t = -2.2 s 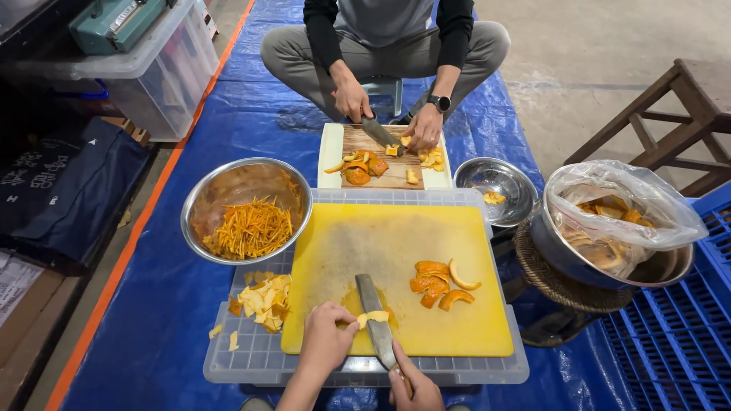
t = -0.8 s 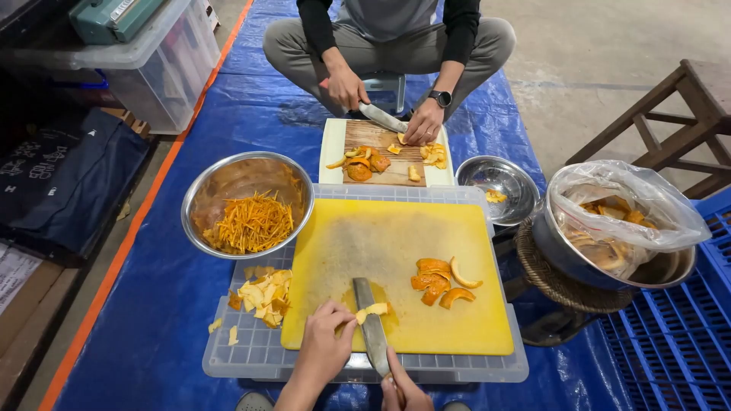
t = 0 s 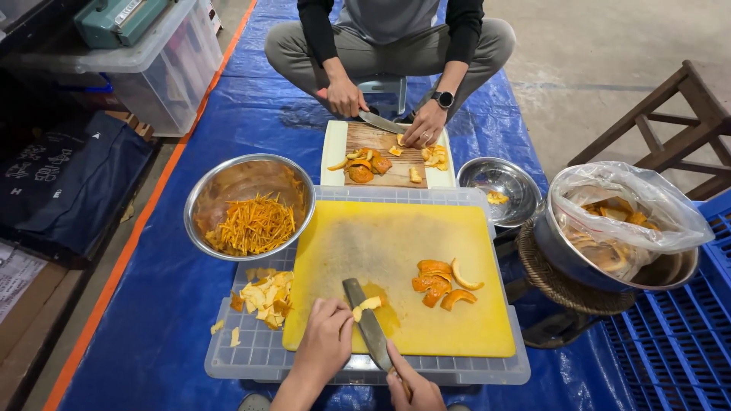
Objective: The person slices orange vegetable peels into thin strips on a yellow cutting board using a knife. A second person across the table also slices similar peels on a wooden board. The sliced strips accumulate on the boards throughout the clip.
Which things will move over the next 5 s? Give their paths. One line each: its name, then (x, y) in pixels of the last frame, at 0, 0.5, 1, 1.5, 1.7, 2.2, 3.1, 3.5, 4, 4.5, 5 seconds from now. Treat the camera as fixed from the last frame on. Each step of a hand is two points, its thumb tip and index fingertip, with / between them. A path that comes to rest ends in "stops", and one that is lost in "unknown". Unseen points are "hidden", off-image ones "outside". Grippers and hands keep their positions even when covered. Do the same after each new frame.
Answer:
broad steel knife with wooden handle: (372, 335) (386, 350) (393, 352) (416, 345) (427, 340) (506, 314) (457, 314) (399, 322) (397, 323) stops
curved orange peel strip: (356, 315) (362, 310) (367, 304) (370, 295) (370, 295) (358, 255) (354, 239) stops
pale pith sliver: (368, 304) (366, 306) (345, 305) (322, 304) hidden hidden hidden hidden hidden hidden hidden
left hand: (351, 316)/(353, 324) (349, 316)/(351, 322) (352, 325)/(359, 305) (327, 314)/(332, 311) (272, 305)/(266, 287) (360, 274)/(357, 278) (364, 293)/(370, 295) (354, 319)/(362, 310) (370, 311)/(373, 307) (371, 313)/(374, 308) (372, 312)/(375, 313)
right hand: (393, 377)/(390, 340) (417, 396)/(405, 355) (437, 399)/(414, 362) (450, 400)/(442, 353) (459, 400)/(452, 353) (526, 375)/(531, 329) (476, 372)/(481, 330) (409, 371)/(414, 332) (405, 372)/(411, 335) stops

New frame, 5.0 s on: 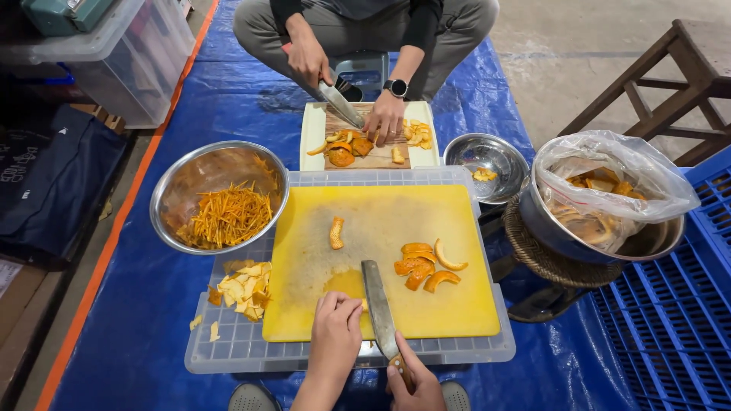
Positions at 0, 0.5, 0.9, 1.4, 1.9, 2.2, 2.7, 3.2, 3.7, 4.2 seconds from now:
curved orange peel strip: (363, 304) (363, 305) (363, 305) (363, 305) (363, 306) (363, 306) (363, 305) (361, 305) (344, 301) (348, 308)
left hand: (359, 307)/(362, 308) (359, 307)/(362, 306) (359, 308)/(362, 307) (359, 307)/(361, 305) (356, 308)/(360, 306) (355, 308)/(361, 307) (354, 309)/(361, 305) (354, 307)/(359, 306) (342, 315)/(346, 311) (364, 320)/(346, 307)

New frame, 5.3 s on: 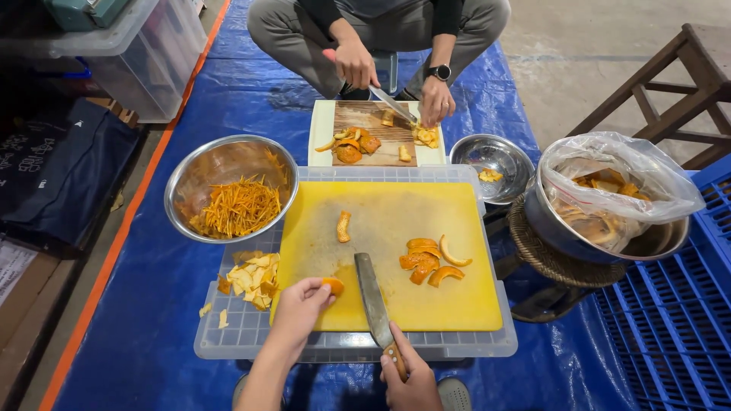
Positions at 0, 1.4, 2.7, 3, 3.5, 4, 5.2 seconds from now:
broad steel knife with wooden handle: (377, 313) (371, 313) (392, 308) (384, 309) (384, 312) (380, 316) (374, 308)
curved orange peel strip: (331, 285) (316, 302) (340, 293) (346, 286) (356, 286) stops
left hand: (329, 287)/(336, 283) (370, 295)/(365, 287) (339, 309)/(343, 299) (346, 297)/(348, 294) (356, 291)/(355, 283) stops
right hand: (383, 358)/(392, 320) (393, 356)/(379, 329) (403, 343)/(405, 316) (394, 350)/(400, 319) (396, 353)/(402, 323) (392, 357)/(397, 326) (386, 346)/(388, 316)

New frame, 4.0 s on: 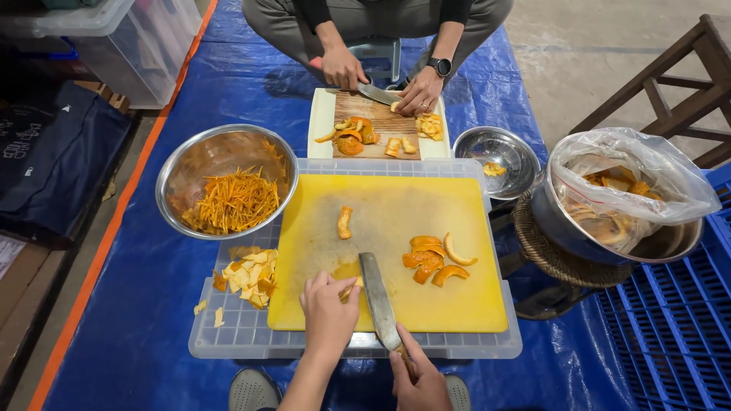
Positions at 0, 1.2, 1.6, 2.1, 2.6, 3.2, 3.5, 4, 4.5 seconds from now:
curved orange peel strip: (354, 285) (353, 285) (353, 285) (367, 294) (363, 291) stops
left hand: (359, 286)/(358, 278) (357, 287)/(359, 281) (345, 291)/(350, 285) (362, 300)/(365, 296) (362, 298)/(365, 296) (360, 298)/(361, 296) stops

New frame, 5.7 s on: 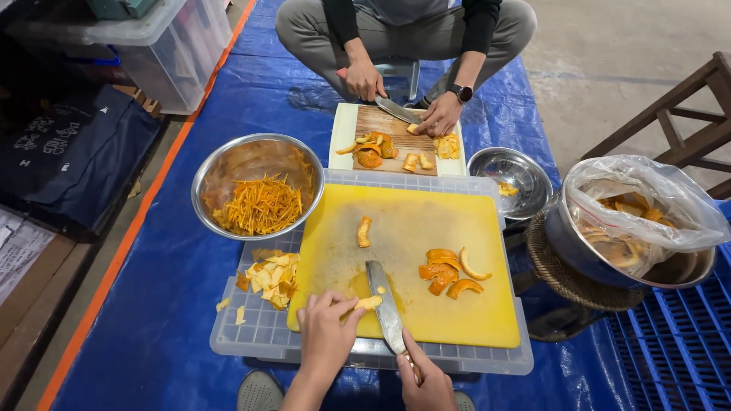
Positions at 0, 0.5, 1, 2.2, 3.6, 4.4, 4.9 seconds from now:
broad steel knife with wooden handle: (388, 317) (386, 320) (382, 317) (378, 319) (373, 321) (372, 324) (378, 337)
curved orange peel strip: (363, 305) (365, 304) (364, 303) (360, 305) (376, 297) (370, 286) (361, 284)
right hand: (403, 359)/(405, 329) (400, 362)/(402, 328) (396, 359)/(399, 326) (392, 359)/(397, 326) (387, 363)/(390, 329) (388, 366)/(390, 332) (403, 377)/(401, 344)

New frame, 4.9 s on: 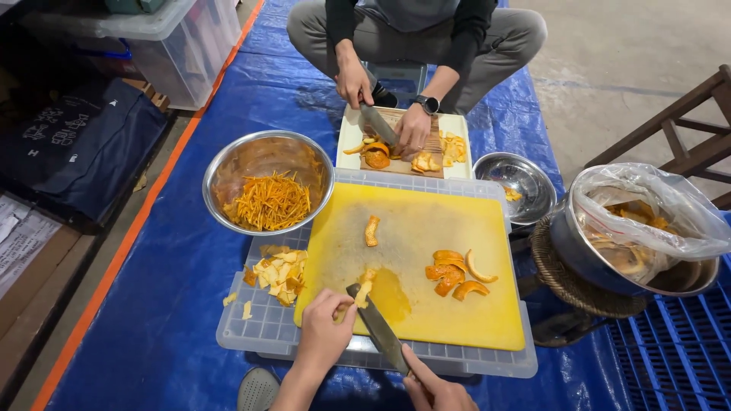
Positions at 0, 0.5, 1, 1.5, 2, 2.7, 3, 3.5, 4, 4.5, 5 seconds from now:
broad steel knife with wooden handle: (383, 336) (363, 337) (453, 297) (538, 297) (532, 295) (398, 315) stops
curved orange peel strip: (367, 282) (369, 288) (369, 288) (391, 235) stops
pale pith sliver: (362, 296) (342, 285) hidden hidden hidden hidden hidden hidden hidden hidden hidden
orange peel piece: hidden hidden hidden hidden (448, 246) (374, 297) (374, 296) (368, 303) stops
left hand: (355, 308)/(356, 307) (340, 302)/(343, 288) (342, 298)/(350, 300) (400, 255)/(388, 257) (444, 247)/(443, 251) (368, 298)/(367, 300) (361, 303)/(371, 297) (373, 300)/(373, 292) (371, 298)/(370, 292) (370, 299)/(371, 292) (373, 301)/(376, 302)
right hand: (407, 376)/(405, 344) (388, 379)/(384, 344) (464, 347)/(474, 310) (540, 342)/(559, 308) (536, 338)/(552, 308) (409, 359)/(415, 328) (404, 364)/(410, 330) stops

